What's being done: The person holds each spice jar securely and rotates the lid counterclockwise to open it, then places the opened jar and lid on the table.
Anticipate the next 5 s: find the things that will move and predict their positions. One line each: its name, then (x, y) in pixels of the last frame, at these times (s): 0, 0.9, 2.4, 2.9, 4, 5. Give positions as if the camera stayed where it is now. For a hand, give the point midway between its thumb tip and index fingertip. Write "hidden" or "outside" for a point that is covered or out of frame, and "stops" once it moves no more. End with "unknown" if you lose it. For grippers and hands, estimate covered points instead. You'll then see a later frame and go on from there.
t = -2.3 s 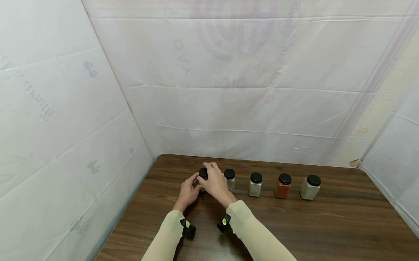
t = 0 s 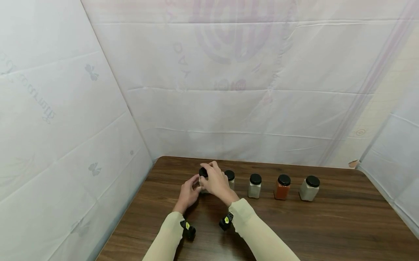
black round spice jar lid with white liner: (204, 173) (206, 175) (215, 184) (216, 188) (209, 196) (205, 207)
right hand: (194, 170) (194, 173) (206, 184) (206, 189) (201, 197) (197, 208)

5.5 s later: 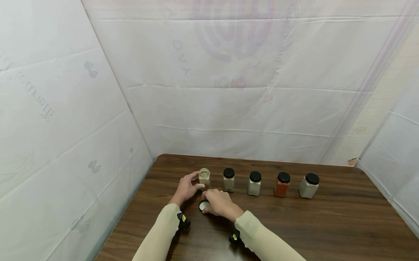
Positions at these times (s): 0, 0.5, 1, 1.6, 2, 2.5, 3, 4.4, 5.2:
left hand: (199, 179) (199, 179) (199, 179) (199, 179) (198, 180) (196, 178) (193, 175) (213, 180) (220, 181)
right hand: (197, 207) (196, 208) (196, 208) (198, 205) (200, 203) (204, 199) (213, 192) (233, 188) (232, 178)

